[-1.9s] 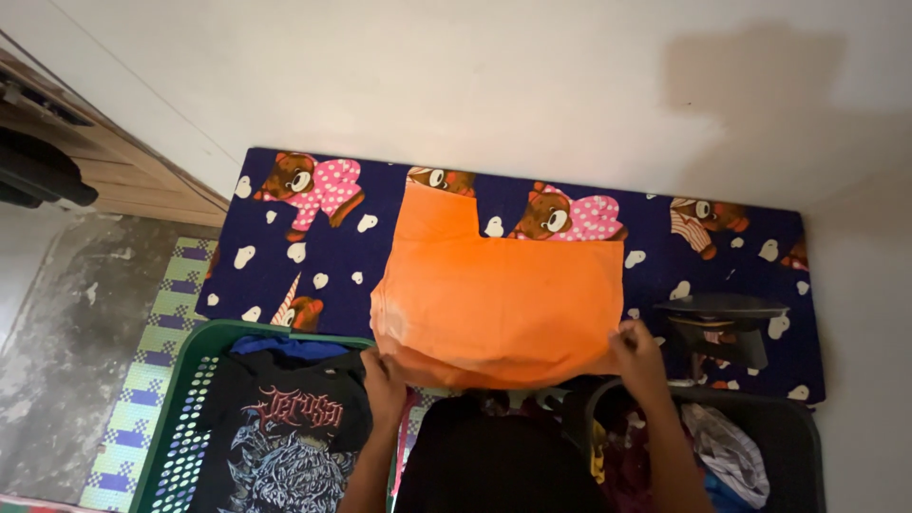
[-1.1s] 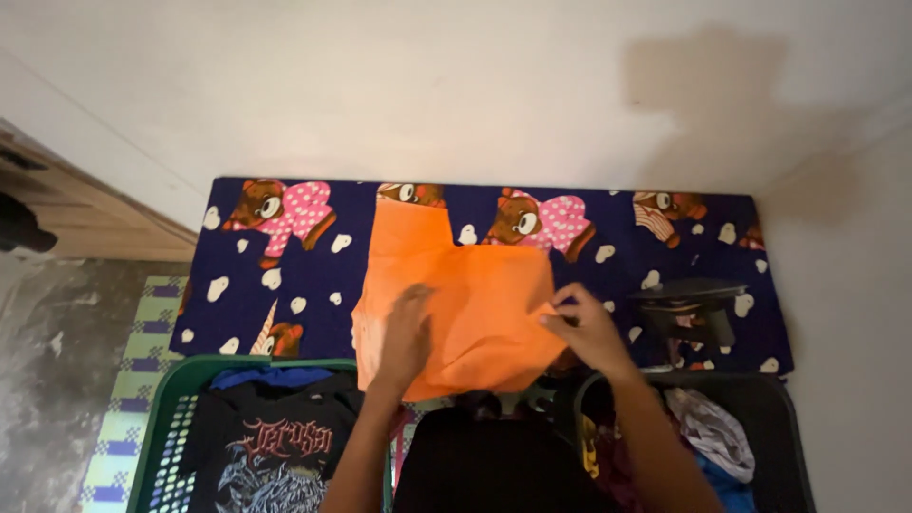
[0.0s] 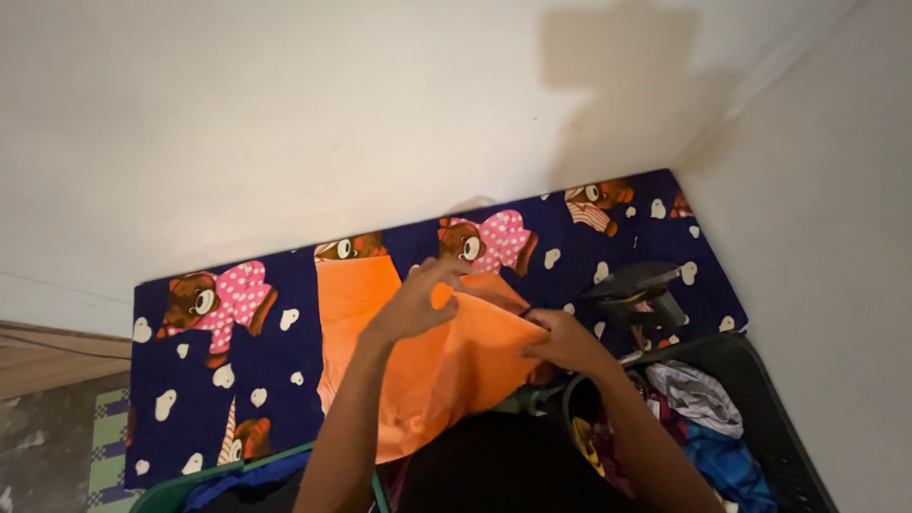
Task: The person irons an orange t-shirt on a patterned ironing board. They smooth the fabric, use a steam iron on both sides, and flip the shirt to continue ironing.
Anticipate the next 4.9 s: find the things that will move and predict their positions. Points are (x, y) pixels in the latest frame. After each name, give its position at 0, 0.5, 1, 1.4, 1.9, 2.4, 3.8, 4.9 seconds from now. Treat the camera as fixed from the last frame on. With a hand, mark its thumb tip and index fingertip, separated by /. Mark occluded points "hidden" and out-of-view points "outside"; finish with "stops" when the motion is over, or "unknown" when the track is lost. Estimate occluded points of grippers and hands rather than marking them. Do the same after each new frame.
orange t-shirt: (425, 353) (403, 357) (412, 363) (405, 353) (399, 347) (410, 341) (400, 358) (435, 377)
left hand: (454, 304)/(467, 273) (458, 307)/(465, 275) (477, 300)/(477, 296) (455, 275)/(451, 269) (406, 269)/(405, 259) (286, 289)/(287, 287) (278, 335)/(279, 339) (185, 447)/(187, 443)
right hand: (519, 352)/(518, 331) (485, 336)/(488, 336) (472, 352)/(473, 346) (457, 397)/(450, 384) (474, 418)/(474, 399) (529, 345)/(523, 341) (524, 391)/(528, 393) (620, 293)/(619, 269)

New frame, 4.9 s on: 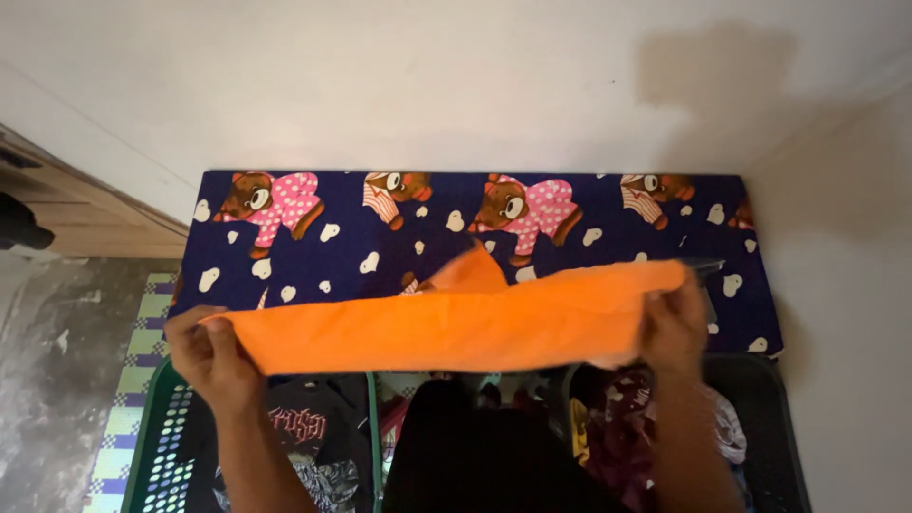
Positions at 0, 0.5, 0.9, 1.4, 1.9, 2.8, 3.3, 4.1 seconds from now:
orange t-shirt: (449, 326) (461, 349) (454, 295) stops
left hand: (216, 321)/(218, 319) (248, 283)/(248, 283) (301, 233)/(305, 235) (324, 220)/(324, 218) (326, 337)/(312, 327) (343, 360)/(345, 366) (348, 362)/(343, 361) (365, 290)/(360, 285)
right hand: (653, 292)/(658, 269) (653, 261)/(644, 232) (585, 213)/(584, 193) (575, 201)/(579, 186) (582, 314)/(587, 310) (572, 346)/(572, 349) (565, 362)/(569, 366) (551, 323)/(554, 324)

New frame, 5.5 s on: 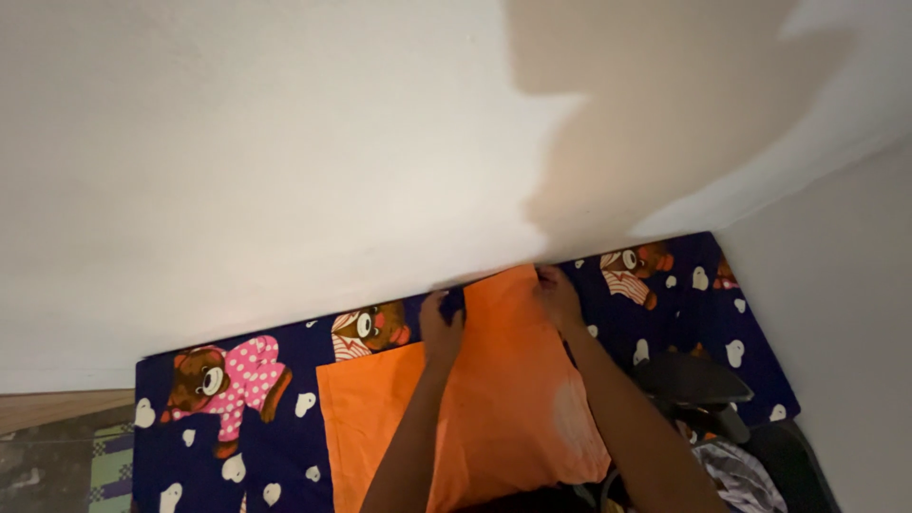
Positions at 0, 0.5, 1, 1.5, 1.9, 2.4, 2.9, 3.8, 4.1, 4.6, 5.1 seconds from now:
orange t-shirt: (467, 420) (461, 410) (458, 399) (459, 402) (464, 433) (462, 420) (460, 408) stops
left hand: (458, 311)/(443, 293) (330, 494)/(307, 487) (343, 508)/outside (349, 511)/(354, 512) outside outside outside/(356, 505) (348, 505)/(311, 496) (336, 487)/(327, 494) (336, 458)/(317, 455) (336, 389)/(312, 372)
right hand: (530, 278)/(534, 262) (582, 414)/(588, 403) (600, 456)/(616, 450) (586, 449)/(584, 448) (608, 430)/(602, 413) (588, 461)/(586, 457) (587, 470)/(598, 466) (598, 448)/(611, 445) stops

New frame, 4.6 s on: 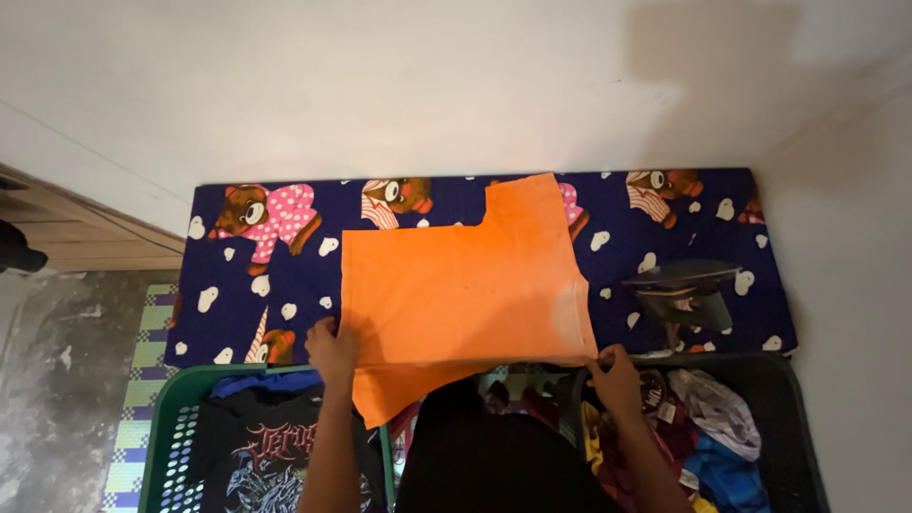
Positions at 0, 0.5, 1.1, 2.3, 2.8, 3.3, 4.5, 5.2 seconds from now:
clothes iron: (683, 294) (683, 294) (683, 294) (643, 313) (528, 340) (510, 285) (499, 293) (499, 283)
left hand: (345, 323)/(330, 319) (355, 268)/(338, 249) (359, 265)/(343, 251) (424, 319)/(415, 289) (421, 319)/(413, 290) (422, 319)/(414, 290) (425, 307)/(409, 277) (411, 288)/(403, 261)
right hand: (585, 357)/(600, 360) (585, 362)/(602, 365) (585, 368)/(601, 372) (673, 315)/(667, 311) (568, 310)/(549, 317) (503, 267)/(520, 262) (478, 282)/(492, 272) (479, 273)/(494, 260)

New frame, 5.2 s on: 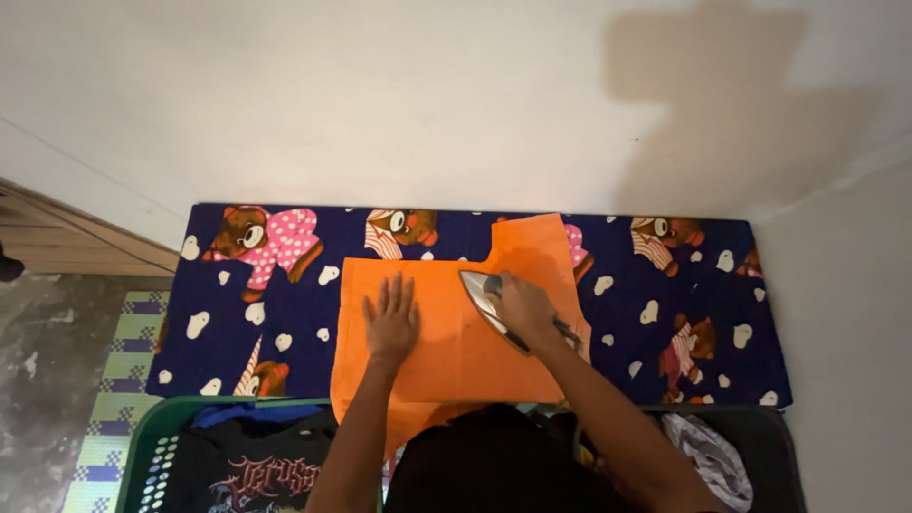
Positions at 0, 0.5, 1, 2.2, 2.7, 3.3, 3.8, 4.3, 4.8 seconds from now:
clothes iron: (507, 309) (507, 299) (497, 302) (495, 344) (498, 318) (490, 317) (475, 315) (474, 304) (468, 297)
left hand: (414, 307)/(408, 279) (408, 303)/(397, 274) (407, 303)/(397, 273) (398, 329)/(385, 300) (395, 329)/(381, 300) (386, 326)/(376, 299) (386, 328)/(372, 299) (386, 324)/(369, 298) (382, 296)/(369, 267)
right hand: (487, 297)/(503, 285) (488, 285)/(504, 275) (476, 292)/(488, 279) (477, 362)/(477, 341) (477, 310)/(492, 294) (469, 313)/(479, 294) (456, 317)/(464, 298) (453, 302)/(462, 284) (446, 291)/(458, 274)

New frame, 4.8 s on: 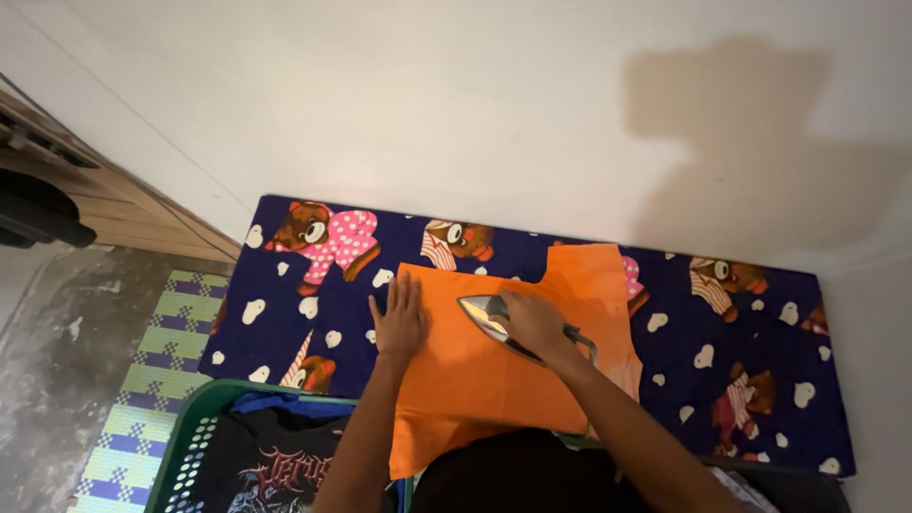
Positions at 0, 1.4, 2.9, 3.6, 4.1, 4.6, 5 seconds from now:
clothes iron: (513, 323) (475, 299) (486, 356) (470, 345) (464, 333) (460, 353) (463, 367)
left hand: (423, 310)/(414, 279) (403, 335)/(393, 307) (400, 337)/(394, 308) (390, 361)/(390, 329) (377, 357)/(377, 329) (375, 362)/(376, 329) (392, 358)/(396, 333)
right hand: (492, 315)/(505, 299) (452, 294)/(466, 279) (468, 378)/(463, 353) (448, 354)/(448, 331) (438, 332)/(448, 315) (434, 362)/(435, 342) (439, 384)/(439, 363)

